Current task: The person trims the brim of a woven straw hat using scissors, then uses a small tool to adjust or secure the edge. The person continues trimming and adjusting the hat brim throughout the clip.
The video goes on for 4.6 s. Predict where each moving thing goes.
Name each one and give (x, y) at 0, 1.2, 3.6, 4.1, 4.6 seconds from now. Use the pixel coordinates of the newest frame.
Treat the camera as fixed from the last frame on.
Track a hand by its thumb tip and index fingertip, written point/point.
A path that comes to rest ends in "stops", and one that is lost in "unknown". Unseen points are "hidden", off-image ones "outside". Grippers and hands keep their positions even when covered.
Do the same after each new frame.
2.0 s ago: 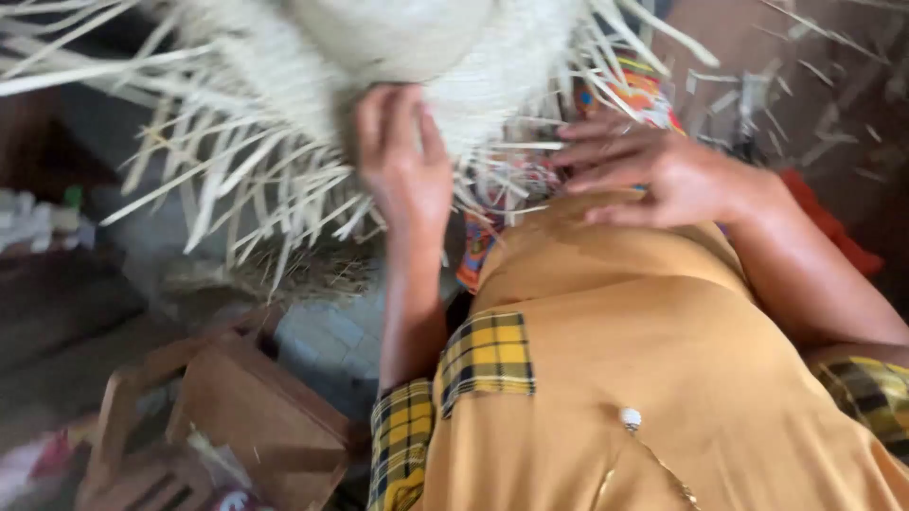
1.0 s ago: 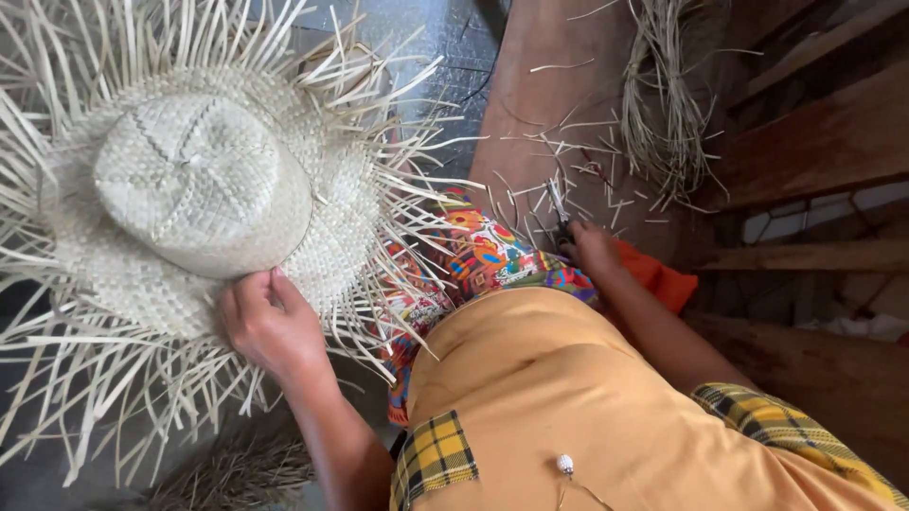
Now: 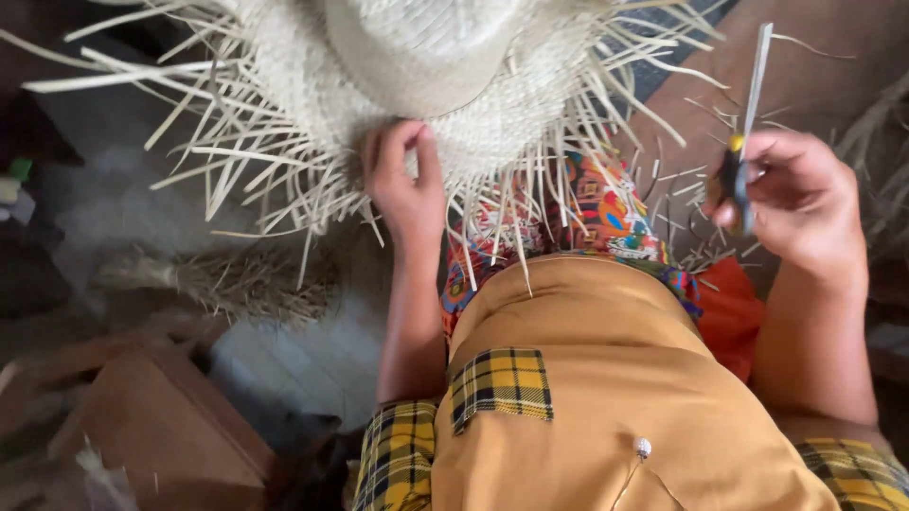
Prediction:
woven straw hat: (426, 50) (430, 83) hidden hidden (440, 71)
black and yellow handled scissors: (739, 139) (509, 125) (494, 103) (486, 83) (513, 77)
right hand: (724, 219)/(740, 150) (548, 124)/(522, 115) (556, 116)/(510, 91) (534, 73)/(499, 73) (580, 64)/(528, 65)

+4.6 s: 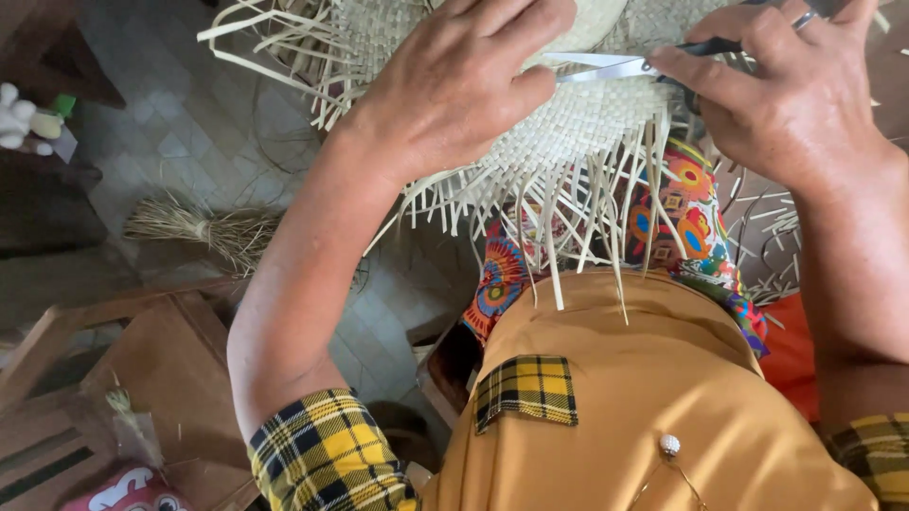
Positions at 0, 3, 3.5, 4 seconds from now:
black and yellow handled scissors: (648, 65) outside outside hidden
right hand: (720, 57)/(657, 52) outside outside outside

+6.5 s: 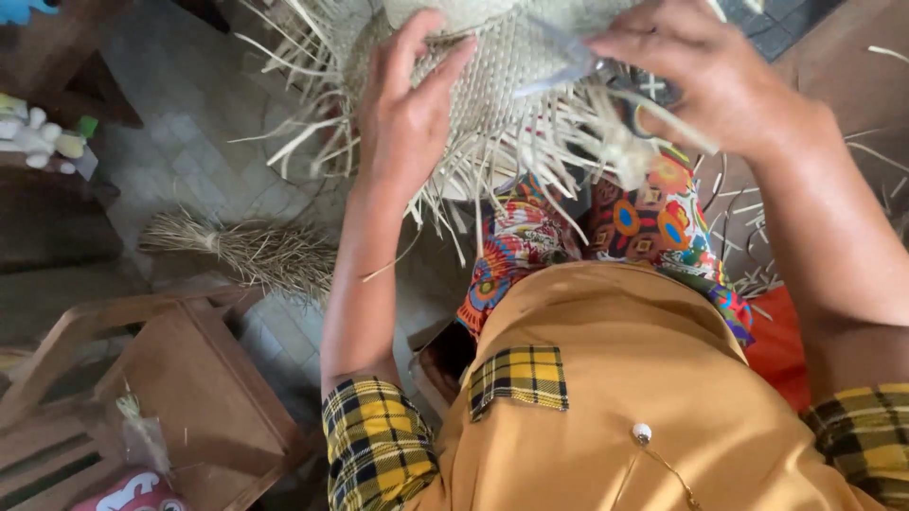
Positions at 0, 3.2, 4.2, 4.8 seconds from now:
woven straw hat: (476, 35) (525, 79) (540, 58) (537, 77)
black and yellow handled scissors: (594, 62) (696, 78) (560, 165) (557, 181)
left hand: (433, 80)/(472, 45) (510, 92)/(464, 2) (531, 55)/outside (528, 79)/(509, 14)
right hand: (625, 104)/(597, 48) (679, 57)/(721, 27) (591, 161)/(563, 146) (578, 181)/(562, 170)

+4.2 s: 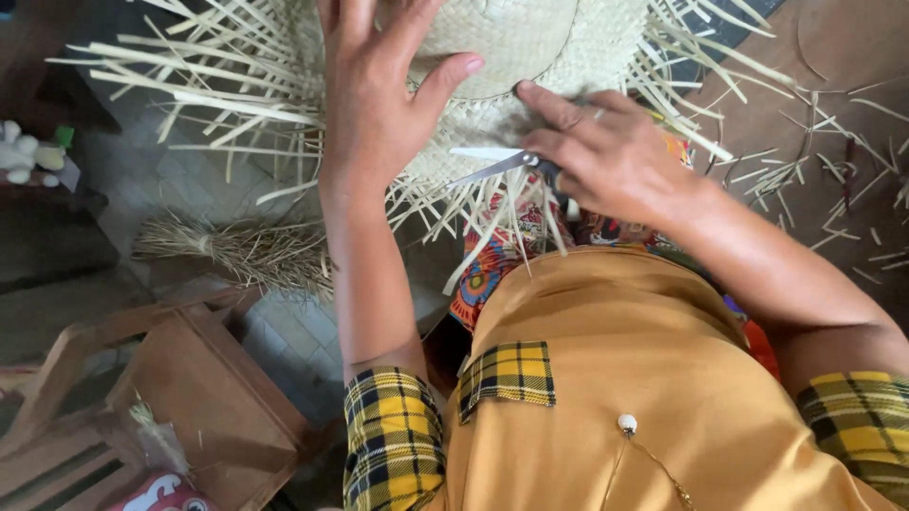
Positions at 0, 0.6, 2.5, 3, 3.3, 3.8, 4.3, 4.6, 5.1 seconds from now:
woven straw hat: (490, 50) (492, 69) (455, 33) (462, 38) (464, 47) (457, 65) (451, 72) (456, 60) (437, 6)
black and yellow handled scissors: (530, 159) (527, 178) hidden hidden hidden (601, 93) (587, 95) (600, 97) outside
left hand: (479, 47)/outside (484, 71)/(451, 1) (507, 84)/(505, 91) (500, 91)/(499, 99) (497, 105)/(498, 108) (491, 123)/(492, 124) (491, 132)/(489, 127) (445, 146)/(442, 137) (395, 17)/outside
right hand: (564, 151)/(530, 139) (550, 175)/(530, 166) unknown

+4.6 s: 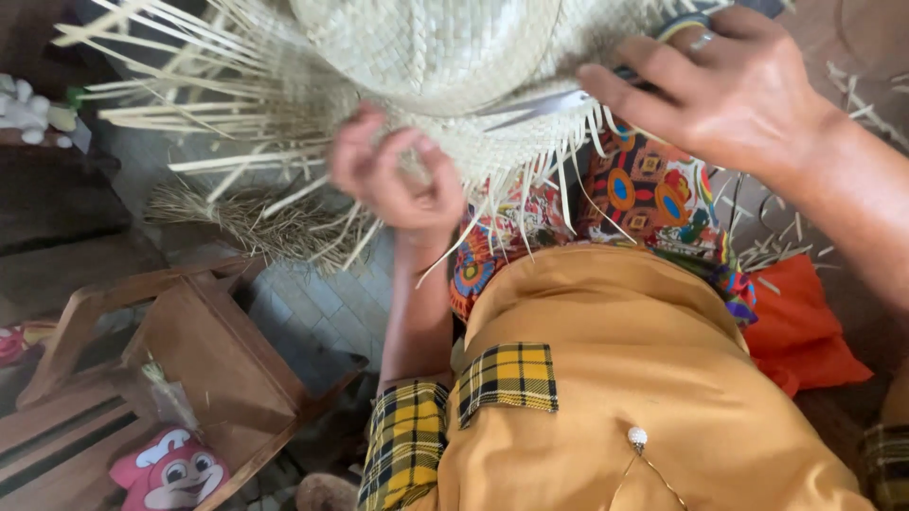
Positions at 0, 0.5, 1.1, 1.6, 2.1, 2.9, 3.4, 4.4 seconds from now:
woven straw hat: (433, 50) outside outside outside outside outside outside outside
black and yellow handled scissors: (591, 94) outside (559, 36) outside outside (643, 10) (668, 131) outside
left hand: (423, 141)/(417, 134) (353, 9)/outside outside outside outside outside outside unknown
right hand: (632, 68)/(585, 74) outside (535, 119)/(559, 31) (613, 74)/(576, 20) (637, 37)/(558, 12) (677, 80)/outside (649, 179)/(679, 103) outside

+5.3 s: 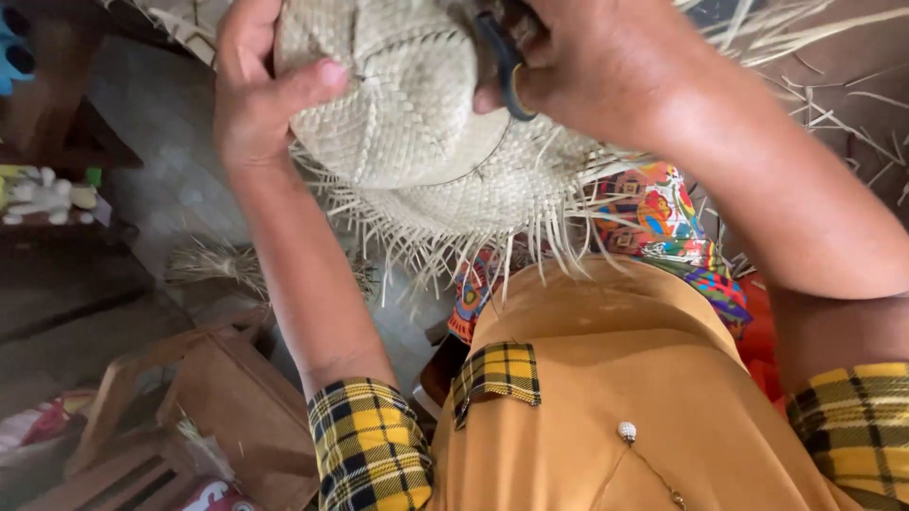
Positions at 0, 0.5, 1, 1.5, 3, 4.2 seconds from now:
woven straw hat: (405, 92) (451, 89) (419, 117) (365, 85) (412, 158) (420, 150)
black and yellow handled scissors: (494, 43) (589, 45) (571, 61) outside (564, 177) (614, 143)
right hand: (520, 89)/(484, 73) (540, 74)/(563, 39) (516, 153)/(559, 30) outside (613, 203)/(561, 168) (655, 193)/(620, 137)

